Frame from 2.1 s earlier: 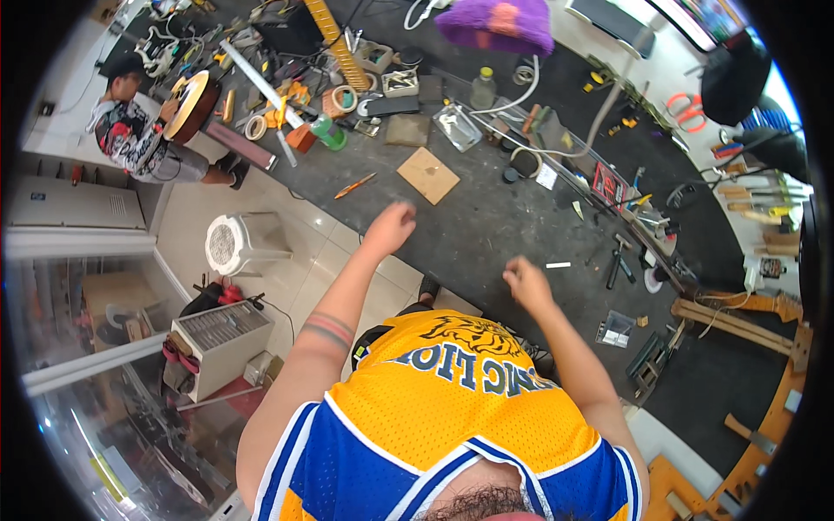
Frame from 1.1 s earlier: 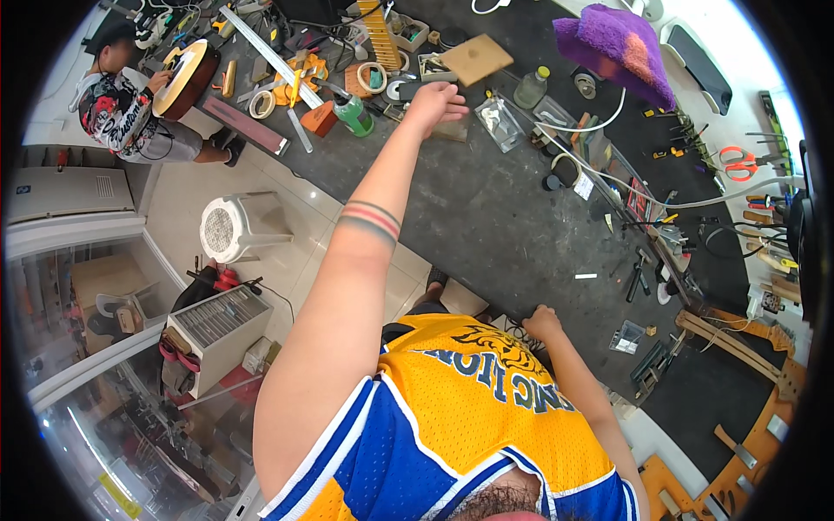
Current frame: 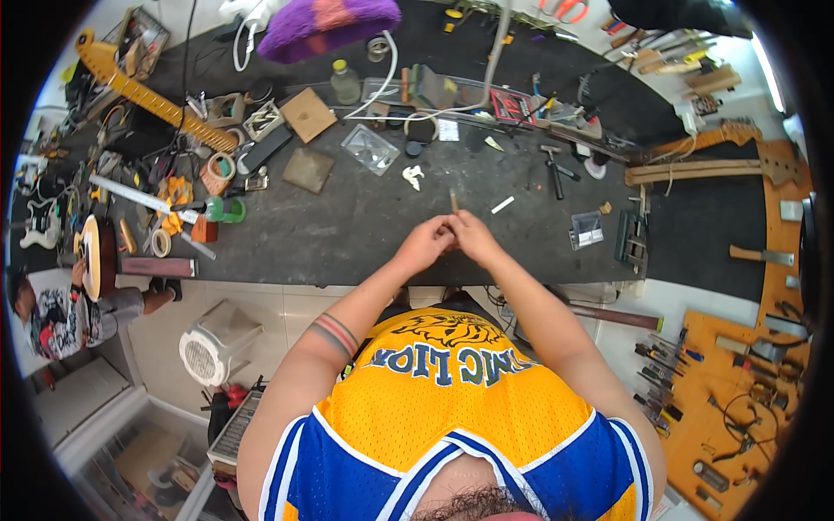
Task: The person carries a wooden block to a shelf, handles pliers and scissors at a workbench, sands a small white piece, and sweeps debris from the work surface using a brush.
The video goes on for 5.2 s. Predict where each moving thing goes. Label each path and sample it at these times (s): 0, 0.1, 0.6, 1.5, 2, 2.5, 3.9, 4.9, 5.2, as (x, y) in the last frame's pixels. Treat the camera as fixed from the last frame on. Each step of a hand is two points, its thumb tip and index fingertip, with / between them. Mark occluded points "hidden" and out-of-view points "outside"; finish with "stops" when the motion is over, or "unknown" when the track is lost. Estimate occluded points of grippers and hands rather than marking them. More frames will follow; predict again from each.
orange pen-like tool: (455, 204) (500, 191) hidden hidden hidden hidden hidden hidden hidden
small white strip: (502, 204) (502, 204) (502, 204) (497, 212) (513, 220) (511, 195) stops
black sanding block: (420, 129) (420, 129) (420, 129) (420, 129) (421, 128) (412, 199) (452, 229) (374, 318) (373, 307)
red and black string packet: (511, 106) (511, 106) (511, 106) (511, 106) (511, 106) (511, 106) (522, 91) (240, 97) (236, 91)
left hand: (443, 230)/(444, 219) (432, 213)/(433, 205) (401, 190)/(401, 169) (440, 158)/(432, 147) (424, 136)/(409, 125) (410, 202)/(400, 198) (451, 228)/(441, 227) (376, 324)/(376, 323) (376, 319)/(375, 318)
right hand: (450, 212)/(447, 215) (494, 199)/(499, 197) (569, 107)/(563, 95) (504, 211)/(503, 206) (519, 221)/(520, 217) (485, 151)/(485, 144) (537, 86)/(533, 73) (247, 99)/(240, 80) (245, 107)/(232, 96)

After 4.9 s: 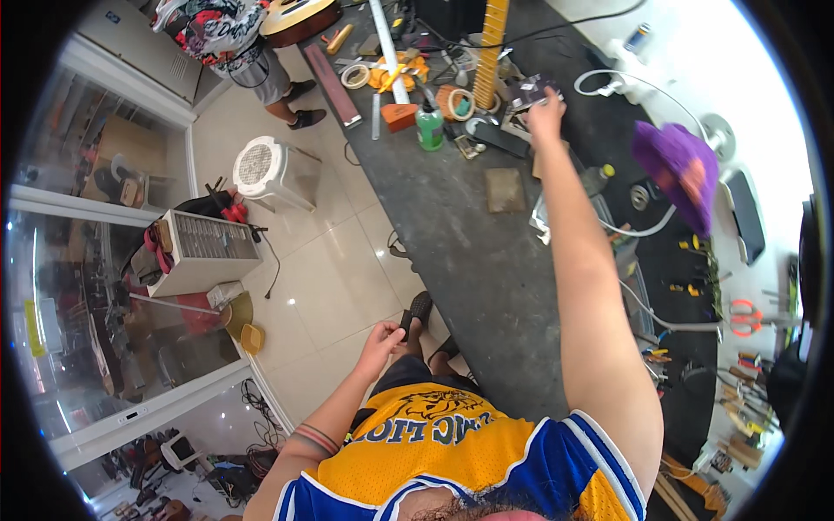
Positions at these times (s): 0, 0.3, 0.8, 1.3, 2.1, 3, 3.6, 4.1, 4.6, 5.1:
black sanding block: (405, 323) (415, 317) (516, 324) (549, 328) (508, 325) (508, 325) (507, 323) (507, 321) (613, 320) (627, 325)
green-edged sanding block: hidden hidden hidden hidden hidden (632, 285) (641, 273) (632, 265) stops
left hand: (401, 327)/(399, 326) (405, 325)/(403, 323) (519, 331)/(518, 319) (552, 325)/(547, 313) (504, 330)/(499, 314) (501, 330)/(498, 313) (502, 328)/(497, 312) (500, 323)/(498, 309) (605, 325)/(609, 308) (631, 321)/(641, 312)
right hand: (530, 99)/(540, 83) (522, 101)/(523, 83) (526, 322)/(535, 303) (566, 325)/(564, 314) (637, 312)/(646, 302) (634, 287)/(635, 296) (629, 258)/(646, 272) (631, 289)/(633, 278) (540, 395)/(539, 392) (519, 419)/(519, 420)

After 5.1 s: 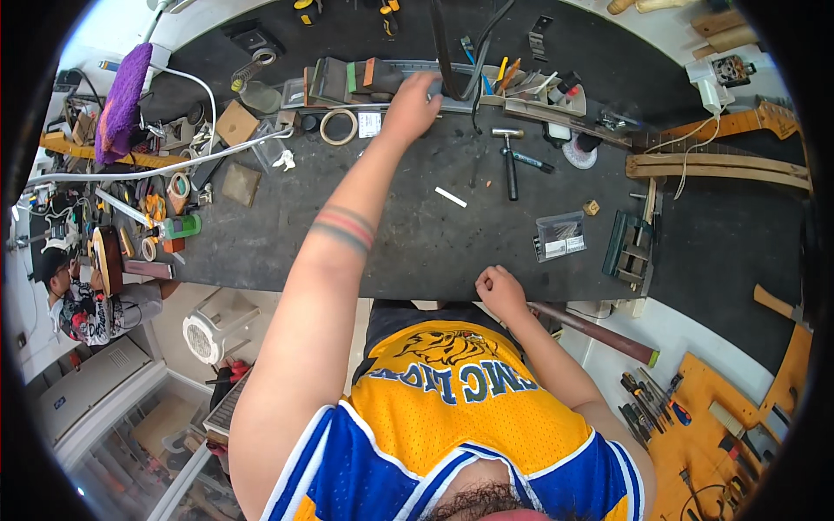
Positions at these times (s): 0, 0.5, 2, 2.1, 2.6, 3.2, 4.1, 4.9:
small white strip: (451, 197) (448, 200) (435, 216) (450, 177) (441, 174) stops
black sanding block: (439, 101) (461, 84) stops
yellow-handled paintbrush: hidden hidden hidden hidden hidden (156, 217) (100, 205) (88, 201)
left hand: (439, 95)/(437, 77) (378, 257)/(381, 250) (363, 285)/(358, 292) (346, 298)/(342, 305) (319, 329)/(319, 322) (164, 229)/(161, 224) (107, 199)/(104, 202) (95, 196)/(92, 199)
right hand: (484, 277)/(485, 276) (460, 204)/(467, 200) (434, 211)/(444, 213) (456, 169)/(462, 169) (389, 266)/(376, 262) (399, 298)/(412, 266) (333, 326)/(347, 334) (286, 345)/(287, 349)

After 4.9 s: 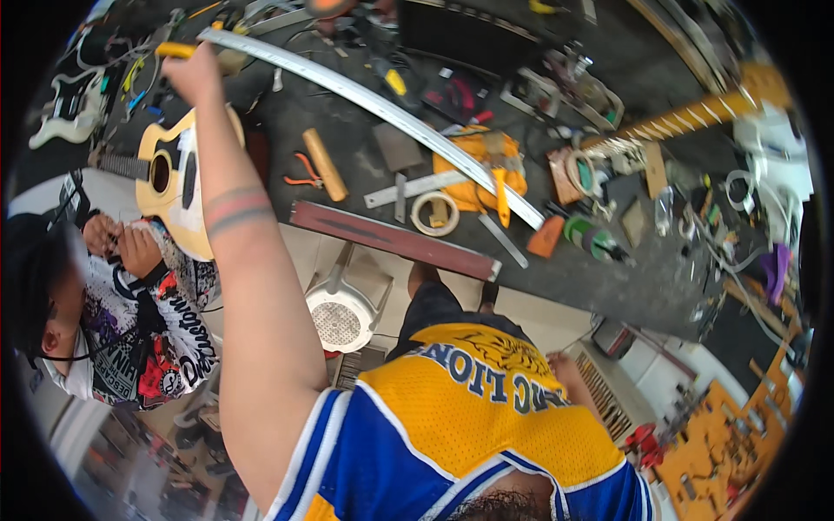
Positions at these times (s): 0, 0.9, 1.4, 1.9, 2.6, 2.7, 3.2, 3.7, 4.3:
yellow-handled paintbrush: (177, 51) (622, 247) (678, 271) (690, 277) (666, 328) (685, 283) (678, 281) (685, 324) (674, 362)
plastic bag with white labels: (695, 301) (695, 301) (695, 301) (695, 301) (695, 301) (695, 301) (688, 305) (706, 284) (706, 284)
left hand: (205, 45)/(185, 52) (614, 266)/(621, 258) (664, 290)/(674, 288) (677, 294)/(680, 294) (665, 320)/(669, 321) (675, 295)/(680, 295) (667, 303)/(672, 298) (677, 333)/(682, 332) (672, 358)/(674, 357)
right hand: (554, 351)/(546, 353) (565, 389)/(563, 384) (541, 401)/(536, 397) (556, 385)/(553, 380) (670, 328)/(679, 319) (683, 313)/(691, 300) (693, 305)/(696, 288) (701, 301)/(704, 296) (685, 315)/(687, 312)

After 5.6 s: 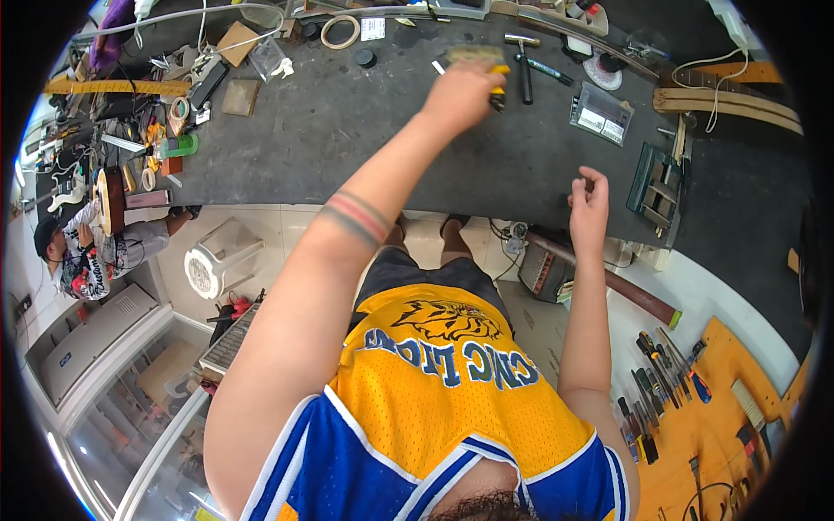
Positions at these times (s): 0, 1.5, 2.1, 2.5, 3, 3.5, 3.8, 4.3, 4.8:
small white strip: (438, 68) (447, 71) (452, 76) stops
yellow-handled paintbrush: (485, 68) (419, 206) (404, 270) (288, 194) (275, 196) (347, 221) (306, 123) (401, 139) (466, 160)
left hand: (487, 101)/(504, 95) (390, 229)/(394, 216) (371, 260)/(371, 255) (281, 219)/(280, 215) (267, 217)/(263, 213) (318, 227)/(315, 224) (308, 158)/(308, 153) (382, 180)/(393, 171) (461, 200)/(473, 195)
right hand: (579, 180)/(582, 172) (454, 69)/(454, 69) (480, 194)/(494, 185) (484, 197)/(501, 179) (486, 200)/(505, 178) (482, 202)/(504, 178) (477, 200)/(496, 174) (495, 191)/(493, 186) (576, 229)/(574, 215)

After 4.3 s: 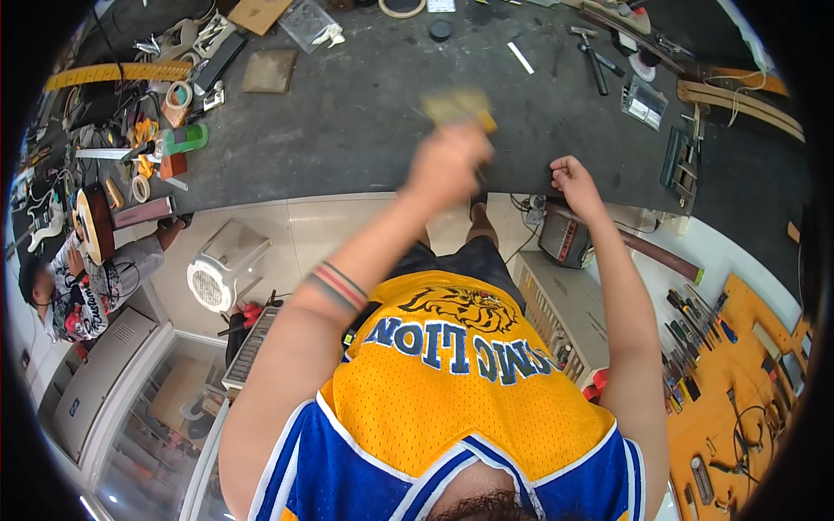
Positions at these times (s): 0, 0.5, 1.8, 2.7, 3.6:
small white strip: (520, 57) (520, 57) (513, 51) (559, 145) (401, 61)
yellow-handled paintbrush: (469, 120) (537, 142) (558, 214) (346, 160) (278, 142)
left hand: (467, 165)/(481, 155) (548, 183)/(562, 178) (555, 213)/(554, 206) (387, 179)/(385, 175) (333, 282)/(336, 289)
right hand: (555, 169)/(552, 164) (619, 201)/(617, 187) (511, 57)/(519, 50) (550, 145)/(547, 146) (402, 233)/(400, 233)

